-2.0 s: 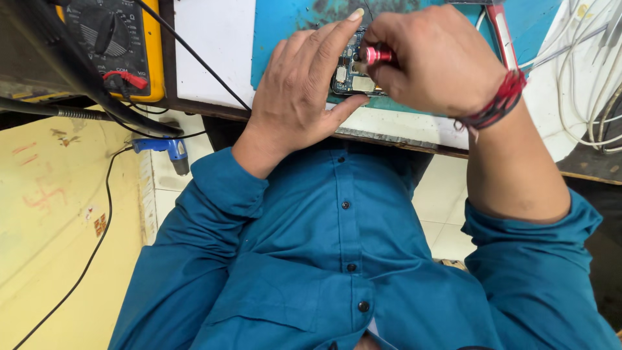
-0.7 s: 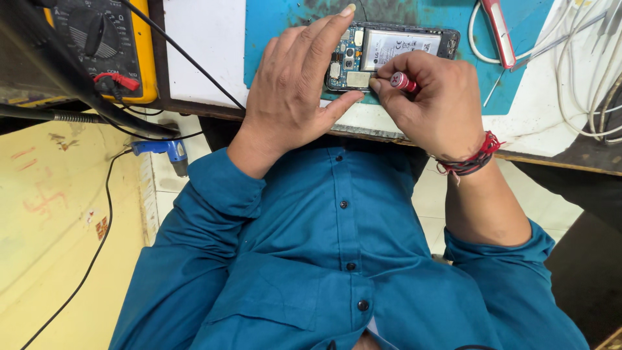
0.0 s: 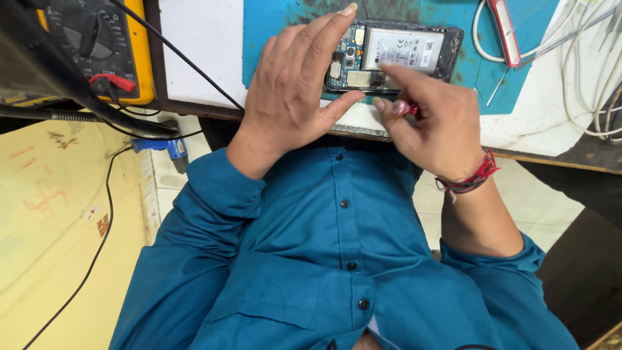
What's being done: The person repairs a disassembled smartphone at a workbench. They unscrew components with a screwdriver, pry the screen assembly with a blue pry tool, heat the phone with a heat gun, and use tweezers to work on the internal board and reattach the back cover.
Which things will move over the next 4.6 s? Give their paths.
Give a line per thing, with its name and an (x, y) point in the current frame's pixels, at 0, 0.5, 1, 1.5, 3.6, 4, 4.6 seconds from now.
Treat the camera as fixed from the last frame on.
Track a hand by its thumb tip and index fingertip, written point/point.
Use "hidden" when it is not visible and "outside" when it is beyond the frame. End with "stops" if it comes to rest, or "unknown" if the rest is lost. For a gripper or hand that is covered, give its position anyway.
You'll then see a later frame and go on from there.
black smartphone: (393, 56) (408, 63) (418, 75) (450, 85) (452, 85) (455, 82) (437, 66)
red screwdriver: (406, 108) (394, 135) (419, 120) (417, 138) (544, 61) stops
left hand: (360, 99)/(341, 18) (368, 101)/(360, 20) (379, 111)/(380, 50) (463, 153)/(424, 33) (437, 120)/(465, 40) (438, 127)/(456, 56) (412, 109)/(426, 37)
right hand: (385, 106)/(391, 76) (390, 124)/(390, 115) (424, 119)/(445, 97) (469, 126)/(485, 118) unknown

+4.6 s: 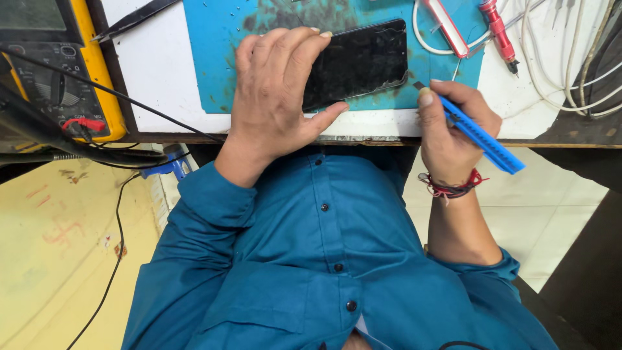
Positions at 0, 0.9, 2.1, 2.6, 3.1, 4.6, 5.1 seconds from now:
black smartphone: (345, 66) (338, 70) (358, 88) (374, 83) (382, 86) (384, 95) (384, 114)
blue utility knife: (472, 130) (456, 121) (451, 125) (467, 135) (481, 172) (573, 96) (518, 86)
left hand: (338, 110)/(320, 41) (333, 111)/(310, 47) (360, 126)/(322, 49) (371, 126)/(334, 43) (395, 123)/(359, 46) (392, 129)/(380, 45) (392, 148)/(390, 72)
right hand: (427, 92)/(436, 84) (428, 96)/(422, 79) (440, 103)/(425, 78) (457, 113)/(440, 83) (438, 131)/(435, 111) (464, 84)/(462, 70) (483, 97)/(459, 90)

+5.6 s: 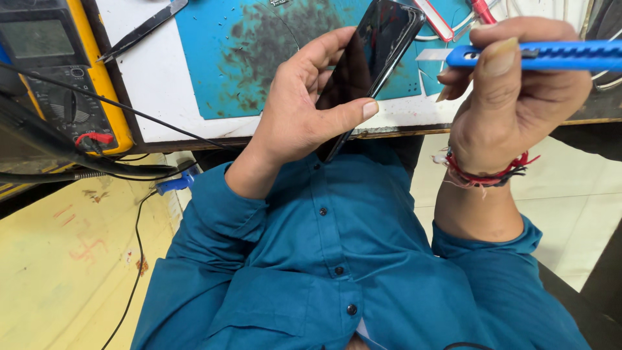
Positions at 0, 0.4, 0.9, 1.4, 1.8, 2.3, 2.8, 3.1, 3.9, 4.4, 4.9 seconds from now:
black smartphone: (363, 72) (364, 74) (363, 68) (361, 75) (355, 84) (349, 120) (339, 146) (338, 153) (345, 154) (342, 150) (339, 152)
blue utility knife: (539, 55) (533, 77) (521, 92) (482, 95) (461, 103) (444, 111) (422, 176) (411, 195) (420, 193) (428, 171) (425, 187)
left hand: (369, 108)/(359, 32) (371, 111)/(351, 34) (373, 110)/(341, 23) (373, 113)/(339, 30) (371, 121)/(340, 49) (368, 148)/(328, 75) (341, 154)/(325, 109) (336, 155)/(326, 114) (355, 159)/(339, 117) (375, 151)/(359, 112) (379, 142)/(368, 129)
right hand: (503, 49)/(486, 40) (490, 70)/(483, 54) (454, 67)/(461, 56) (426, 75)/(419, 77) (414, 86)/(407, 88) (400, 106)/(393, 107) (376, 158)/(376, 153) (374, 173)/(375, 167) (380, 176)/(377, 168) (376, 163)/(377, 165) (363, 179)/(369, 168)

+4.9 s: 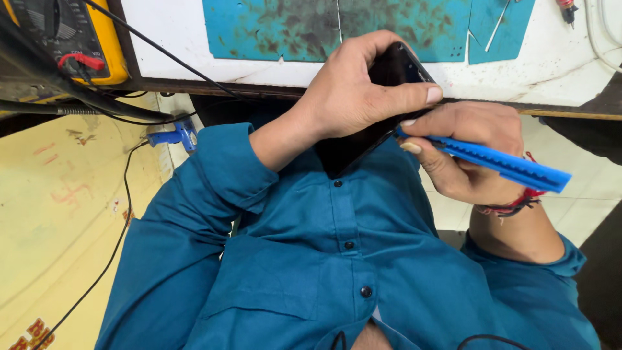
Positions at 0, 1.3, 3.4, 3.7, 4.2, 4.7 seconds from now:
black smartphone: (374, 105) (382, 101) (403, 8) (368, 20) outside outside
blue utility knife: (483, 157) (459, 164) (456, 70) (446, 63) (416, 43) (436, 30)
left hand: (431, 96)/(415, 80) (433, 99)/(411, 56) outside (369, 81)/outside (326, 52)/outside (285, 134)/(273, 130)
right hand: (402, 141)/(412, 127) (408, 137)/(405, 135) (484, 69)/(462, 37) (502, 43)/(520, 28) (425, 45)/(433, 25) (419, 41)/(441, 0)

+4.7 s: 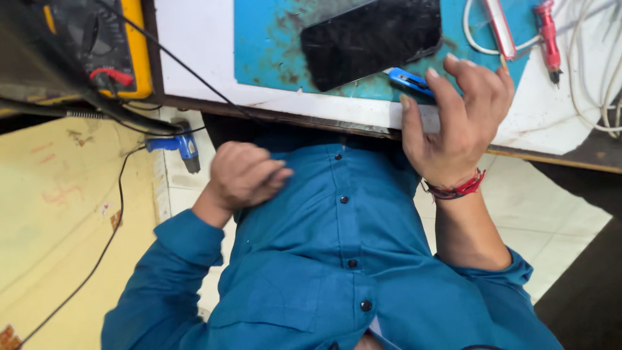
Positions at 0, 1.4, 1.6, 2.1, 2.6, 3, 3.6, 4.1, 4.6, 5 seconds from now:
blue heat gun: (178, 144) (147, 218) (172, 206) (283, 237) (349, 283) (469, 167) (484, 120) (425, 96) (402, 82) (412, 77)
left hand: (286, 167)/(276, 163) (97, 293)/(97, 278) (138, 316)/(127, 296) (201, 306)/(157, 273) (272, 265)/(288, 216) (323, 239)/(327, 241) outside outside outside outside
right hand: (411, 101)/(430, 74) (284, 313)/(220, 296) outside/(340, 284) (343, 268)/(338, 160) (348, 284)/(364, 323) (429, 160)/(584, 117) (448, 144)/(594, 32) (413, 134)/(553, 4) (380, 123)/(528, 3) (371, 120)/outside

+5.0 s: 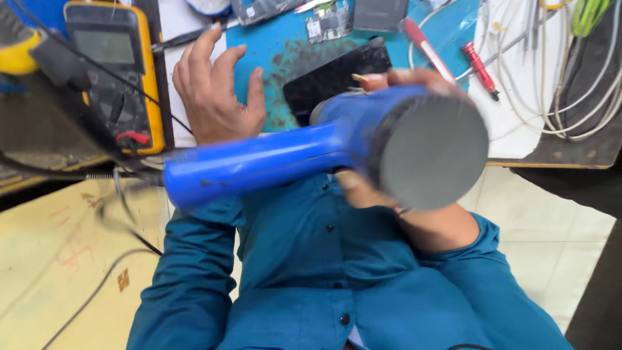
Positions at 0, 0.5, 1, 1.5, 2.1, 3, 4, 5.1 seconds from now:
blue heat gun: (340, 148) (330, 154) (324, 164) (321, 183) (343, 169) (316, 163) (316, 156) (284, 118)
left hand: (256, 77)/(241, 55) (256, 67)/(247, 47) (253, 72)/(247, 55) (257, 80)/(252, 64) (264, 83)/(253, 70) (257, 85)/(245, 67) stops
right hand: (336, 168)/(416, 77) (328, 172)/(419, 63) (322, 183)/(396, 90) (325, 206)/(405, 112) (342, 198)/(439, 127) (337, 181)/(404, 84) (312, 173)/(353, 81) (298, 116)/(298, 41)

